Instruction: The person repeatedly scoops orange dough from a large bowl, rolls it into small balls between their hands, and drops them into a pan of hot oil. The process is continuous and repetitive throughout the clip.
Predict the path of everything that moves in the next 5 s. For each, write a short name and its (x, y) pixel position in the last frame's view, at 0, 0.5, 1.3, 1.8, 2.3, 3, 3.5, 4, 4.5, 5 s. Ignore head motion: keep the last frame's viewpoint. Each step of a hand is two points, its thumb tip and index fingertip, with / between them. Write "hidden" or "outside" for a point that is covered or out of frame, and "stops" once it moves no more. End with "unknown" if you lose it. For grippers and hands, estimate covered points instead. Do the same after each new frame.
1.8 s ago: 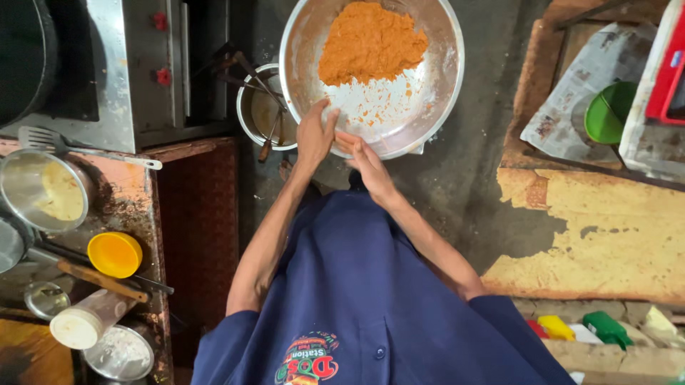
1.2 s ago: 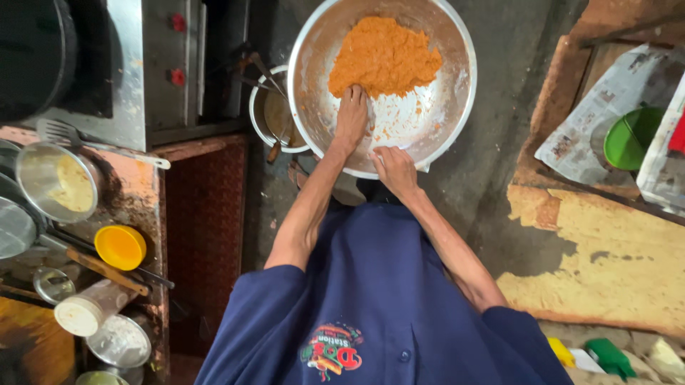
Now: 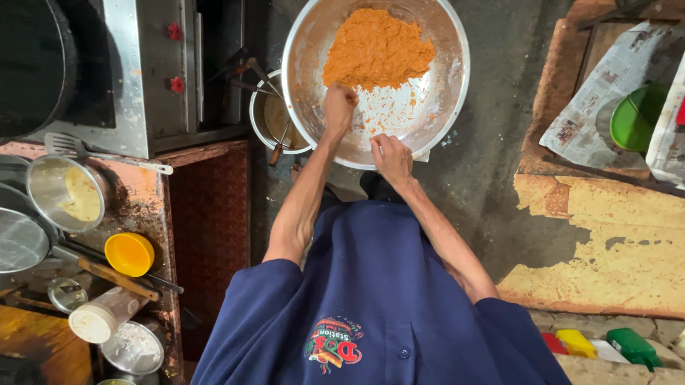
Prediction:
small orange dough ball: (351, 98) hidden hidden (372, 135) (373, 148) (347, 147) (345, 153) (334, 169) (276, 149) (240, 129)
left hand: (350, 98)/(351, 97) (358, 120)/(356, 99) (384, 134)/(374, 92) (362, 156)/(352, 82) (343, 154)/(344, 79) (327, 186)/(310, 100) (317, 200)/(294, 105) (301, 201)/(276, 114) (225, 175)/(202, 88) (198, 170)/(160, 82)
right hand: (372, 142)/(375, 141) (373, 138)/(375, 138) (394, 100)/(354, 97) (404, 108)/(353, 95) (402, 110)/(356, 89) (383, 114)/(333, 89) (374, 108)/(319, 87) (356, 116)/(308, 88) (293, 90)/(256, 64) (259, 77)/(220, 59)

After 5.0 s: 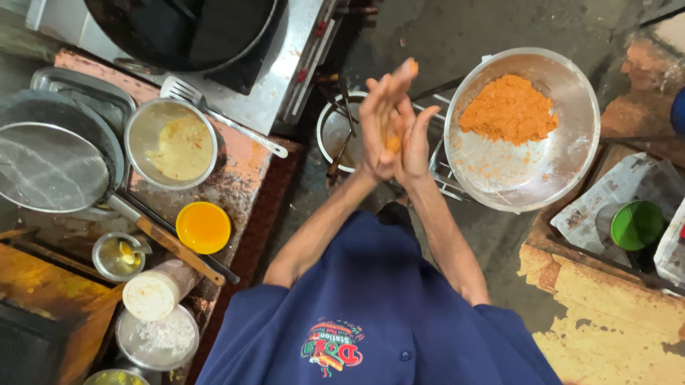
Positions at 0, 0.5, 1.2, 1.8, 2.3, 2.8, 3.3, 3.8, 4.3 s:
small orange dough ball: (393, 142) (361, 125) (260, 80) (186, 47) hidden hidden hidden hidden hidden
left hand: (391, 167)/(388, 87) (319, 114)/(340, 70) (176, 28)/(181, 55) (156, 12)/(154, 19) (170, 204)/(165, 203) (221, 229)/(207, 233) (197, 231)/(184, 236) (329, 187)/(328, 164) (452, 116)/(447, 77)
right hand: (439, 110)/(388, 81) (410, 98)/(394, 46) (411, 146)/(389, 135) (410, 158)/(389, 151) (370, 154)/(353, 157) (343, 165)/(329, 171) (352, 165)/(337, 172) (355, 121)/(318, 121) (475, 161)/(431, 137)

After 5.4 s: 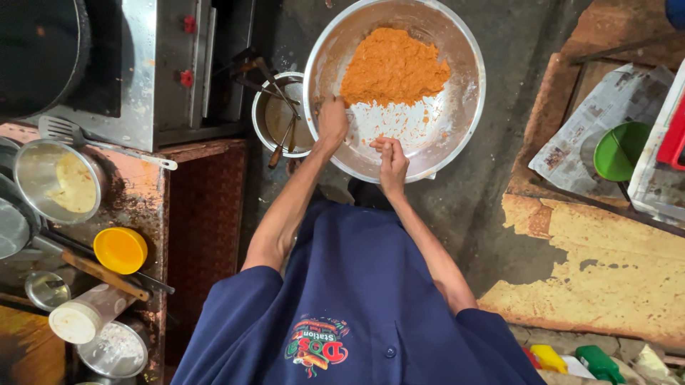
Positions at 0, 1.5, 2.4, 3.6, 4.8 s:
small orange dough ball: (344, 103) (396, 136) (392, 135) (387, 160) (390, 158)
left hand: (339, 110)/(345, 104) (383, 140)/(389, 130) (392, 146)/(397, 124) (394, 156)/(397, 89) (379, 175)/(381, 95)
right hand: (387, 142)/(380, 140) (410, 104)/(386, 102) (426, 111)/(383, 93) (426, 122)/(381, 86) (429, 123)/(386, 86)

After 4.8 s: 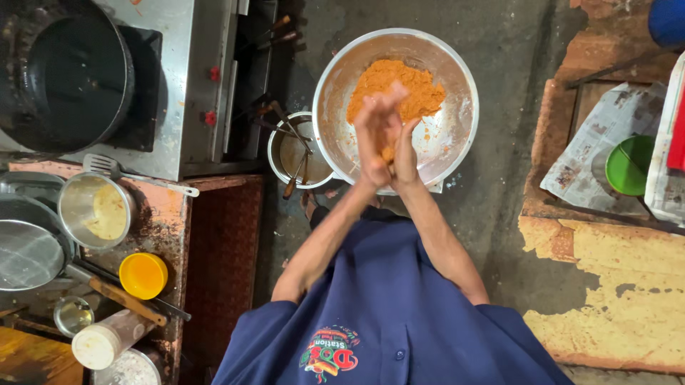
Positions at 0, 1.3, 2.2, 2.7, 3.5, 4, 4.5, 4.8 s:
small orange dough ball: (387, 153) (331, 157) (224, 157) (228, 139) hidden hidden (165, 91) (165, 91)
left hand: (376, 162)/(372, 95) (378, 163)/(364, 97) (272, 160)/(262, 94) (283, 155)/(268, 87) (169, 92)/(173, 99) (193, 92)/(193, 87) (410, 155)/(415, 143) (405, 145)/(405, 127)
right hand: (420, 119)/(381, 96) (410, 101)/(363, 82) (333, 108)/(298, 96) (335, 97)/(305, 79) (370, 133)/(352, 118) (394, 163)/(379, 150) (457, 157)/(441, 153) (438, 161)/(431, 160)

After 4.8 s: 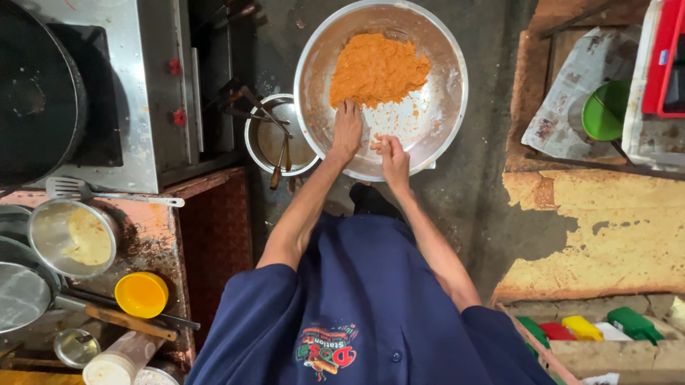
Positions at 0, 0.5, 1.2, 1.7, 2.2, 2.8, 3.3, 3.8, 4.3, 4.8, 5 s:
small orange dough ball: hidden (348, 113) (375, 133) (393, 133) (391, 143) (387, 162) (382, 164) (380, 154) (394, 162) (431, 189) (422, 180)
left hand: (356, 124)/(353, 104) (345, 122)/(349, 113) (371, 136)/(374, 132) (385, 166)/(393, 143) (388, 151)/(398, 93) (377, 179)/(374, 107) (376, 184)/(373, 102) (380, 187)/(372, 103) (398, 187)/(379, 115) (409, 197)/(424, 110) (418, 202)/(425, 113)
right hand: (385, 140)/(380, 139) (388, 142)/(380, 142) (415, 129)/(402, 128) (409, 100)/(388, 99) (422, 113)/(374, 94) (418, 124)/(371, 89) (417, 122)/(369, 84) (425, 128)/(371, 90) (417, 135)/(384, 100) (475, 161)/(436, 110) (481, 153)/(433, 97)

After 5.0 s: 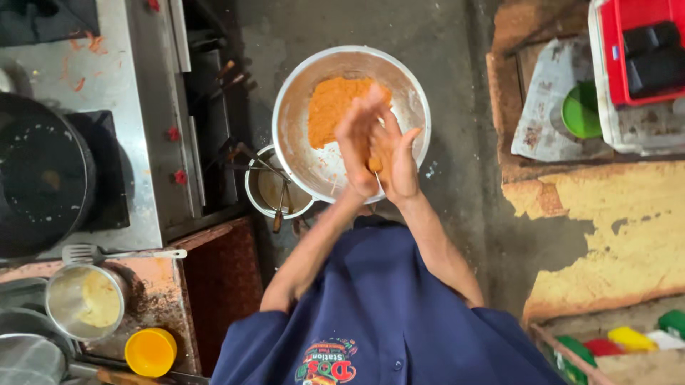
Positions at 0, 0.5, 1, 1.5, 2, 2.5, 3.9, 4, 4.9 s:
small orange dough ball: (375, 164) (359, 153) (353, 152) hidden hidden hidden hidden hidden hidden
left hand: (366, 176)/(357, 103) (351, 191)/(334, 108) (319, 144)/(315, 84) (241, 199)/(236, 174) (206, 303)/(192, 312) (204, 312)/(206, 320) (391, 170)/(386, 130) (391, 156)/(390, 120) (346, 131)/(349, 120)
right hand: (420, 130)/(375, 98) (403, 125)/(351, 98) (386, 121)/(344, 114) (384, 99)/(379, 84) (369, 107)/(365, 98) (352, 124)/(340, 126) (403, 108)/(360, 92) (405, 122)/(364, 111) (422, 135)/(394, 137)

